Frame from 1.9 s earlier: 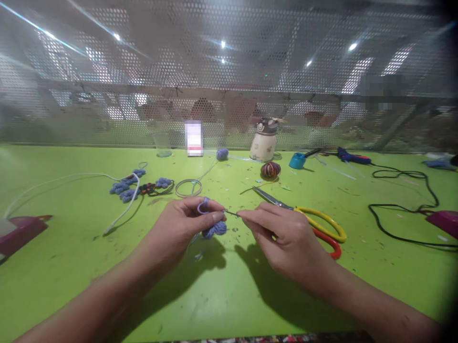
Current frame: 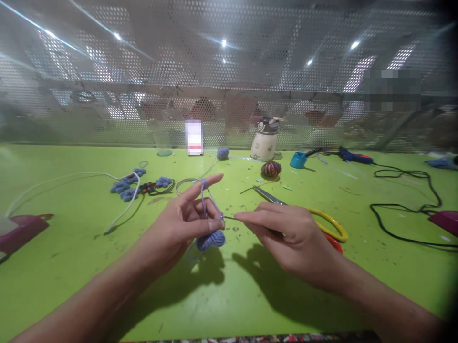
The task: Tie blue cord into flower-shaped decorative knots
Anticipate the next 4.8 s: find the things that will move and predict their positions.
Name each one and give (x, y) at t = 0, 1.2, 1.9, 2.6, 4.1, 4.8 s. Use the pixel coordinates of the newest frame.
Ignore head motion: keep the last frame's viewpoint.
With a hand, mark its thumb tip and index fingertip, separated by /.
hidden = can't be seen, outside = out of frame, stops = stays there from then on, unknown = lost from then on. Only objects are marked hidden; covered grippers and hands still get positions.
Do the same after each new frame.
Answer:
blue yarn flower with trailing yarn: (211, 238) (219, 238) (222, 238) (222, 223) (218, 230) (217, 233)
thin crochet hook: (235, 218) (233, 226) (235, 220) (240, 217) (230, 228) (229, 231)
left hand: (229, 222)/(220, 177) (236, 226)/(216, 177) (236, 225)/(225, 184) (229, 222)/(232, 182) (220, 226)/(226, 201) (222, 225)/(224, 204)
right hand: (254, 226)/(231, 219) (238, 231)/(231, 239) (238, 224)/(228, 225) (236, 217)/(227, 205) (254, 232)/(227, 230) (255, 236)/(227, 231)

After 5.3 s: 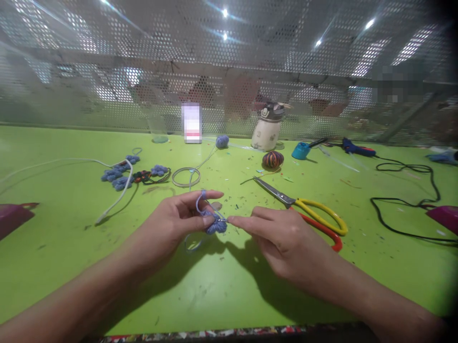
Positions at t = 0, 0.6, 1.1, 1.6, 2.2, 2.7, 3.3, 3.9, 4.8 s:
blue yarn flower with trailing yarn: (217, 224) (217, 224) (216, 219) (225, 218) (213, 214) (219, 221) (216, 219) (221, 225) (224, 211)
thin crochet hook: (229, 221) (229, 221) (231, 219) (234, 215) (230, 213) (232, 212) (233, 216) (235, 212) (242, 206)
left hand: (220, 217)/(222, 195) (221, 222)/(225, 199) (214, 219)/(222, 194) (229, 214)/(219, 185) (217, 206)/(217, 195) (222, 214)/(210, 169) (228, 218)/(217, 171) (229, 219)/(225, 190) (227, 210)/(234, 184)
right hand: (257, 231)/(227, 224) (255, 234)/(224, 226) (236, 227)/(221, 221) (236, 218)/(223, 213) (246, 223)/(221, 215) (241, 222)/(224, 212) (234, 223)/(223, 217) (237, 217)/(227, 212) (240, 206)/(231, 200)

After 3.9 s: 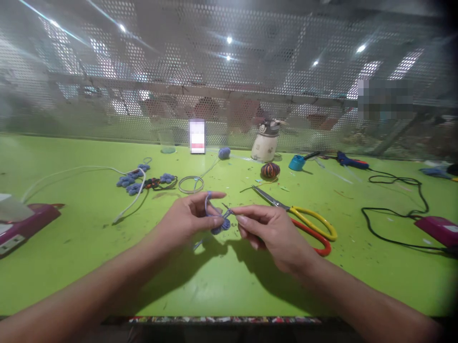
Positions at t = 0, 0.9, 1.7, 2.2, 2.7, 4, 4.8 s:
blue yarn flower with trailing yarn: (221, 225) (224, 212) (220, 226) (215, 223) (222, 229) (229, 217) (224, 228)
thin crochet hook: (233, 213) (239, 209) (241, 208) (239, 211) (237, 211) (240, 204) (237, 221)
left hand: (228, 220)/(225, 195) (226, 212)/(233, 190) (223, 217)/(224, 186) (218, 213)/(220, 190) (229, 221)/(225, 190) (233, 214)/(210, 172) (228, 218)/(225, 190)
right hand: (235, 218)/(227, 214) (237, 209)/(230, 204) (253, 215)/(240, 211) (253, 216)/(241, 215) (241, 218)/(232, 216) (239, 210)/(231, 200) (255, 223)/(230, 224)

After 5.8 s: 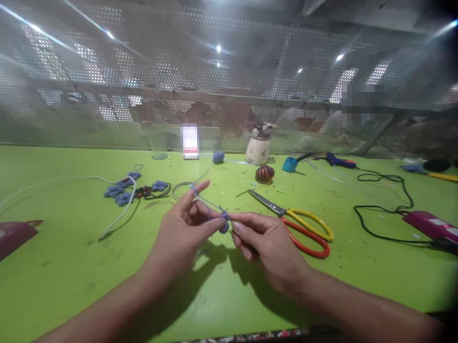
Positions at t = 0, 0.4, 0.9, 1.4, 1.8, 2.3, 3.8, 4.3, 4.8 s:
blue yarn flower with trailing yarn: (223, 225) (215, 227) (218, 230) (221, 230) (221, 231) (221, 234) (221, 235) (219, 234) (226, 236)
thin crochet hook: (230, 220) (225, 220) (232, 228) (234, 217) (233, 218) (232, 222) (241, 217) (242, 219) (240, 216)
left hand: (227, 220)/(208, 183) (220, 220)/(211, 189) (222, 224)/(227, 213) (221, 233)/(207, 240) (224, 226)/(218, 195) (228, 226)/(214, 186) (224, 223)/(219, 191) (222, 223)/(218, 196) (228, 228)/(227, 205)
right hand: (229, 225)/(220, 219) (250, 232)/(224, 217) (235, 233)/(218, 227) (235, 224)/(225, 217) (237, 224)/(224, 217) (234, 227)/(223, 221) (248, 223)/(236, 213) (251, 224)/(239, 215) (242, 222)/(233, 216)

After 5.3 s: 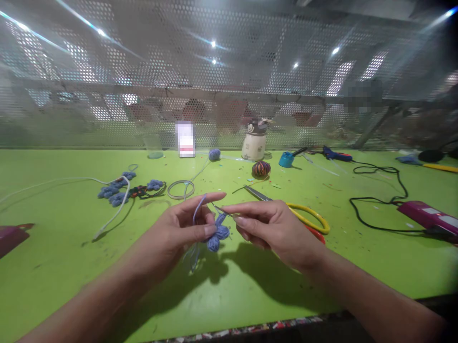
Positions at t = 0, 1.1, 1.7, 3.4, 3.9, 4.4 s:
left hand: (222, 226)/(226, 196) (221, 218)/(199, 180) (226, 223)/(211, 186) unknown
right hand: (233, 222)/(218, 211) (235, 220)/(222, 215) (229, 221)/(227, 225) unknown

